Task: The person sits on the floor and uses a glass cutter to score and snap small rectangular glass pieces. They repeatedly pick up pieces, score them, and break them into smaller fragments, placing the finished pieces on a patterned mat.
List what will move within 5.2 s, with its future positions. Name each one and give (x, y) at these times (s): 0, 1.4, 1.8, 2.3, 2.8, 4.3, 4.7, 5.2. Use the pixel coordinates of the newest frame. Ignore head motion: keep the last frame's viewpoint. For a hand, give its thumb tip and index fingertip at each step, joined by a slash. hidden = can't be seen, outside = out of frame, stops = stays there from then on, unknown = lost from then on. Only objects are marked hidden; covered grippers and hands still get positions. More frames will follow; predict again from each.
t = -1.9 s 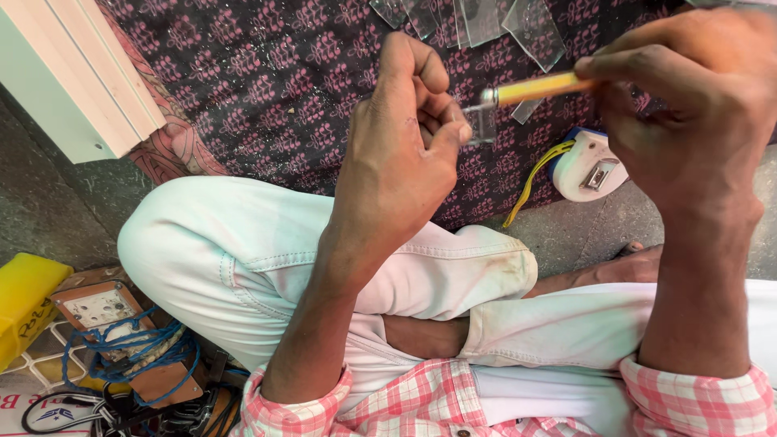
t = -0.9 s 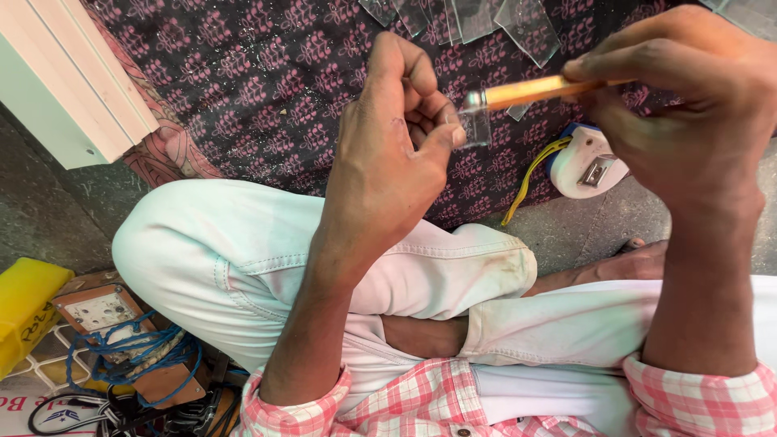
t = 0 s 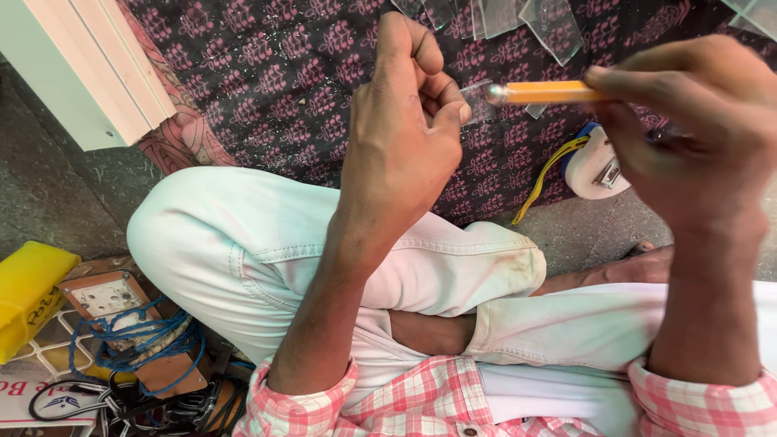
yellow-handled glass cutter: (571, 92) hidden hidden (646, 47) hidden (641, 114) (569, 185) (508, 174)
small square glass piece: (476, 103) (620, 83) (620, 83) (613, 79) (612, 79) (479, 102) (471, 90) (463, 62)
left hand: (452, 96)/(424, 60) (578, 89)/(601, 99) (576, 85)/(600, 97) (578, 76)/(592, 86) (575, 75)/(587, 71) (478, 106)/(452, 67) (460, 87)/(427, 53) (453, 75)/(439, 59)
right hand: (613, 95)/(612, 71) (702, 68)/(680, 69) (686, 73)/(669, 73) (677, 81)/(666, 78) (672, 87)/(667, 83) (603, 115)/(591, 121) (518, 156)/(504, 154) (483, 151)/(477, 128)

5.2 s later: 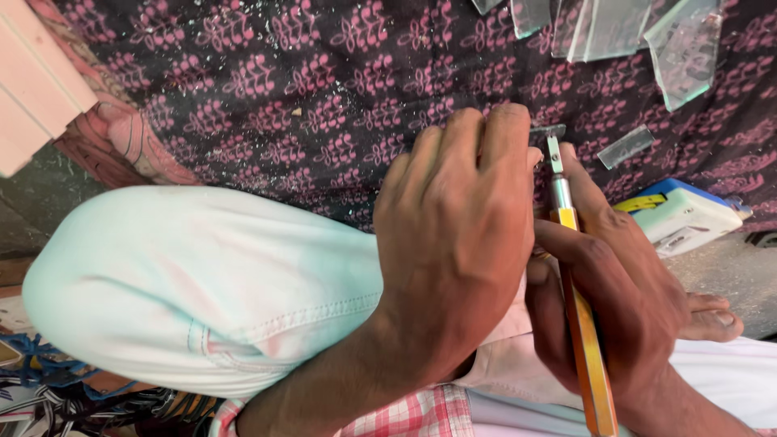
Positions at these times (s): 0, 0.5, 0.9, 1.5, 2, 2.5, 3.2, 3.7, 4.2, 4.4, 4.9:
yellow-handled glass cutter: (578, 303) (609, 315) (605, 334) (608, 332) (634, 412) (612, 374) (684, 334) (771, 396) (599, 299) (593, 282) (630, 294)
small square glass piece: (545, 138) hidden hidden hidden hidden hidden hidden (528, 199) (524, 140) (522, 131) (522, 126)
left hand: (526, 151)/(511, 126) (526, 138)/(550, 112) (613, 220)/(690, 161) (661, 276)/(728, 87) unknown
right hand: (543, 253)/(543, 226) (572, 247)/(555, 205) (567, 266)/(559, 232) (557, 272)/(560, 235) (582, 337)/(611, 322) (630, 292)/(674, 301) (659, 295)/(680, 258) outside/(696, 287) (550, 236)/(569, 244) (550, 222)/(578, 225) (598, 279)/(598, 253)

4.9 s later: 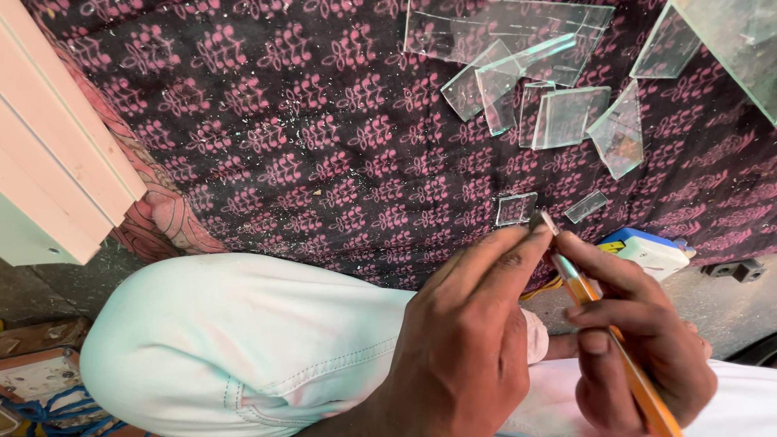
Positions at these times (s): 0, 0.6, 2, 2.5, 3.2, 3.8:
yellow-handled glass cutter: (613, 340) (594, 347) (547, 295) (556, 300) (568, 334) (560, 330)
left hand: (514, 299)/(540, 222) (511, 282)/(514, 222) (497, 248)/(494, 187) (484, 244)/(490, 180) (488, 261)/(496, 191) (484, 261)/(500, 195)
right hand: (587, 329)/(585, 305) (587, 329)/(557, 276) (523, 251)/(521, 263) (531, 267)/(526, 281) (546, 306)/(542, 299) (541, 308)/(538, 297)

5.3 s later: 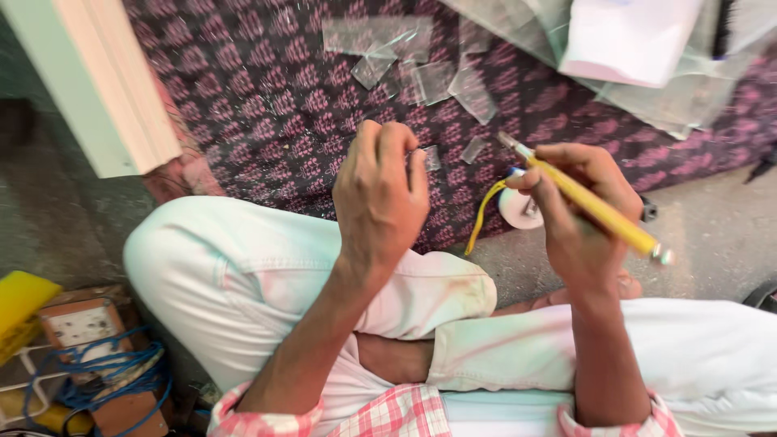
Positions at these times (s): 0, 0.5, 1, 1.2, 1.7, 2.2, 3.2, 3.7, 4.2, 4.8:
yellow-handled glass cutter: (583, 198) (606, 238) (514, 248) (531, 259) (490, 264) (533, 250) (508, 248) (548, 245) (581, 217) (594, 243)
long glass strip: (376, 36) (376, 36) (376, 36) (376, 36) (376, 36) (376, 36) (376, 36) (376, 36) (388, 52) (374, 70)
left hand: (419, 151)/(407, 143) (425, 195)/(384, 168) (318, 219)/(275, 194) (322, 203)/(286, 178) (324, 196)/(295, 175) (327, 195)/(301, 176) (333, 196)/(313, 180) (358, 143)/(357, 119) (397, 115)/(386, 60) (378, 142)/(348, 85)
right hand: (533, 169)/(543, 154) (557, 207)/(548, 189) (476, 238)/(463, 216) (481, 243)/(467, 224) (453, 259)/(437, 244) (478, 242)/(466, 232) (479, 246)/(466, 239) (508, 232)/(503, 223) (543, 200)/(540, 188) (540, 212)/(537, 199)

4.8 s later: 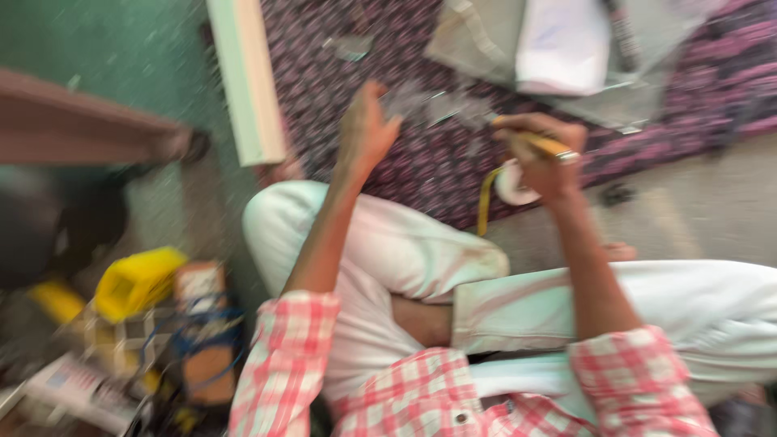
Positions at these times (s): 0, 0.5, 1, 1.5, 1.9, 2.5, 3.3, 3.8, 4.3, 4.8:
yellow-handled glass cutter: (540, 142) (523, 226) (502, 330) (489, 264) (513, 230) (551, 201) (531, 246) (515, 245) (482, 252) (483, 232)
long glass strip: (407, 103) hidden hidden hidden hidden (437, 194) (443, 220) (437, 220) (432, 221) (439, 220)
right hand: (501, 127)/(496, 116) (585, 216)/(589, 193) (481, 302)/(486, 280) (465, 249)/(471, 230) (538, 156)/(543, 137) (532, 194)/(520, 192) (487, 245)/(468, 230) (481, 233)/(462, 233) (458, 235)/(448, 230) (458, 217)/(451, 202)

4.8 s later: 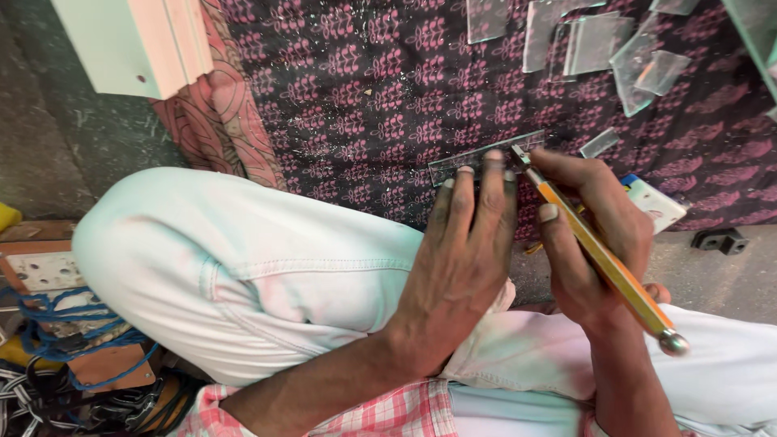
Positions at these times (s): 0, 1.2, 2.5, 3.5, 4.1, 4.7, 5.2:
yellow-handled glass cutter: (591, 245) (564, 206) (595, 191) (614, 221) (629, 199) (574, 143) (577, 146)
long glass strip: (487, 158) (497, 151) (505, 142) (506, 127) stops
left hand: (490, 237)/(490, 181) (514, 211)/(505, 172) (517, 195)/(500, 194) (515, 187)/(500, 159) (510, 188)/(497, 193) (515, 183)/(496, 169) (513, 182)/(496, 158)
right hand: (556, 205)/(545, 169) (540, 163)/(543, 159) (562, 154)/(557, 171) (578, 178)/(576, 189) (586, 161)/(574, 176) (556, 175)/(569, 175) (546, 174)/(572, 173)

